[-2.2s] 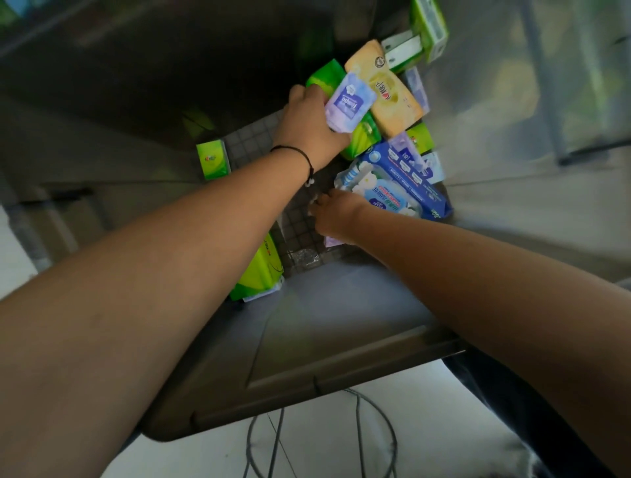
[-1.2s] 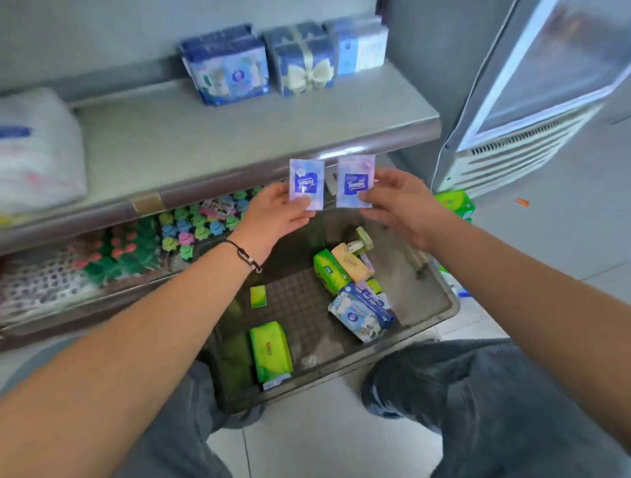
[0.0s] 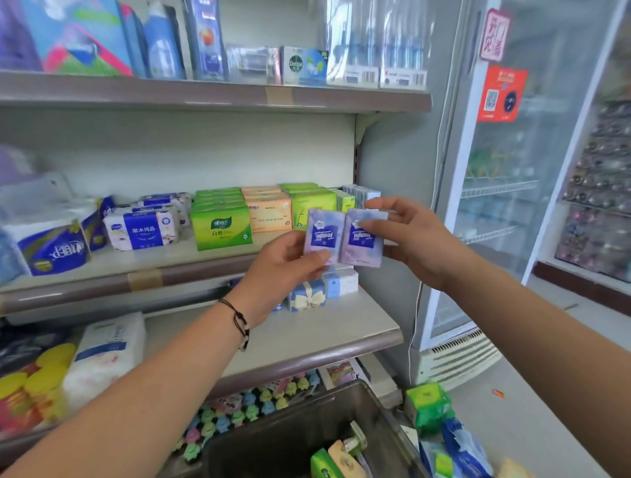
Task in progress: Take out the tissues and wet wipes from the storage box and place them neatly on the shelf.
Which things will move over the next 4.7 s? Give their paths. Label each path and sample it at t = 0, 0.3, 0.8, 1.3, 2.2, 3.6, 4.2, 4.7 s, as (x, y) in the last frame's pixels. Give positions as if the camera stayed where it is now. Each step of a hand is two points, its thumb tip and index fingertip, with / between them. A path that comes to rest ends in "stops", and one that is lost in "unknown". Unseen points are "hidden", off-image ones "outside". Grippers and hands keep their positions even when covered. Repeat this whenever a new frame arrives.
purple Tempo pocket tissue pack: (323, 237) (343, 233) (362, 221) (359, 207) (348, 208) (362, 200) (382, 198) (383, 203)
purple Tempo pocket tissue pack: (364, 238) (381, 232) (389, 227) (384, 207) (375, 204) (380, 200) stops
left hand: (324, 255)/(326, 241) (348, 248)/(347, 234) (366, 231)/(365, 222) (360, 215)/(360, 209) (354, 218)/(350, 212) (364, 209)/(363, 202) (391, 214)/(386, 206) (380, 214)/(372, 200)
right hand: (363, 224)/(366, 208) (379, 215)/(376, 208) (390, 212)/(386, 212) (387, 204)/(392, 199) (380, 201)/(380, 197) (380, 192)/(380, 186) (374, 204)/(384, 191) (378, 207)/(389, 199)

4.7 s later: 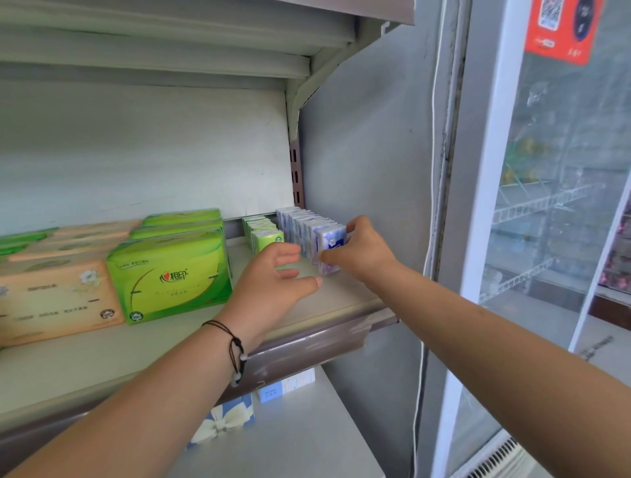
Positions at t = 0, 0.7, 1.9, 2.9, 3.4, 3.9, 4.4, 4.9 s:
purple Tempo pocket tissue pack: (331, 246) (331, 245) (338, 231) (337, 250) stops
left hand: (320, 278)/(302, 246) (317, 276)/(301, 247) (314, 271)/(299, 248) (314, 271)/(302, 254) (315, 271)/(303, 254) (315, 270)/(302, 253) (317, 271)/(301, 250) (331, 289)/(320, 252)
right hand: (322, 255)/(344, 237) (317, 255)/(346, 237) (323, 240)/(354, 223) (346, 249)/(347, 228) (341, 254)/(337, 243) (340, 256)/(336, 249) (340, 263)/(354, 247) (359, 286)/(360, 258)

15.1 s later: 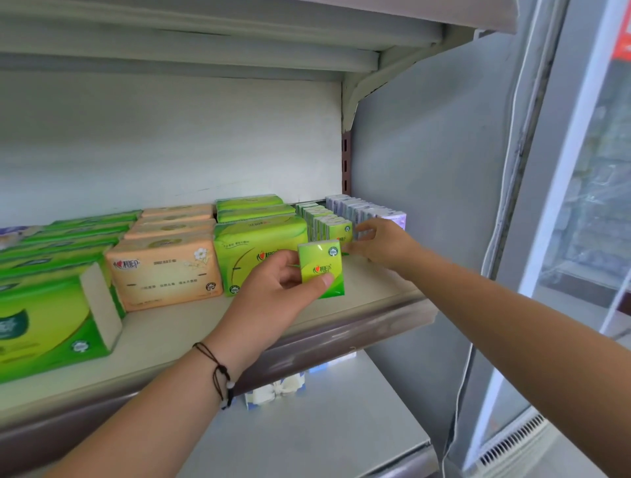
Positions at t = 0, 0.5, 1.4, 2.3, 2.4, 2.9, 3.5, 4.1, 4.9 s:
small green pocket tissue pack: (321, 269) (323, 268) (346, 242) stops
left hand: (330, 277)/(324, 262) (333, 279)/(326, 265) (339, 281)/(307, 237) (333, 282)/(306, 241) (332, 282)/(306, 241) (340, 277)/(310, 235) outside/(337, 367) unknown
right hand: (339, 247)/(354, 231) (343, 267)/(340, 252) (349, 237)/(356, 232) (348, 240)/(353, 232) (348, 241)/(354, 233) (362, 227)/(370, 217) outside/(366, 431) unknown

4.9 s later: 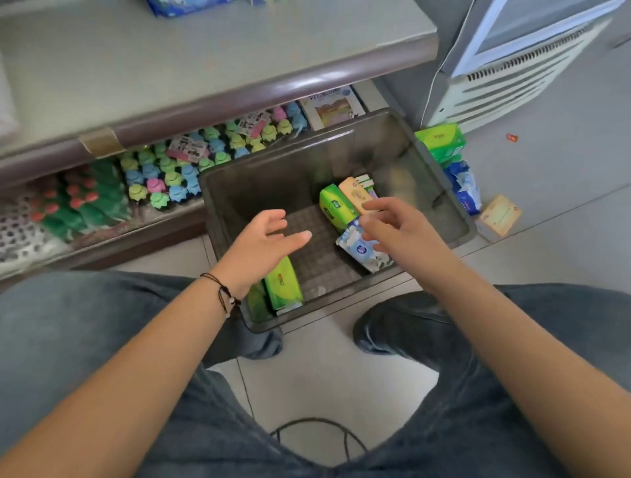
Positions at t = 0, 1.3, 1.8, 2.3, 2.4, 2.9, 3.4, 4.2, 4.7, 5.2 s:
large green tissue pack with red logo: (283, 283) (288, 284) (306, 235) (282, 163) (282, 150) (270, 154) (253, 106) hidden hidden hidden
large green tissue pack with dark leaf logo: (337, 206) (328, 205) (339, 190) (397, 173) (391, 176) (430, 162) (450, 85) hidden hidden hidden
left hand: (310, 230)/(287, 208) (306, 279)/(269, 270) (322, 239)/(290, 231) (275, 191)/(270, 145) (275, 183)/(281, 136) (278, 192)/(264, 104) (205, 2)/(216, 27) unknown
right hand: (361, 216)/(359, 205) (337, 225)/(347, 206) (341, 197)/(358, 189) (422, 159)/(406, 150) (412, 164)/(401, 157) (456, 130)/(439, 115) (489, 33)/(446, 50) unknown

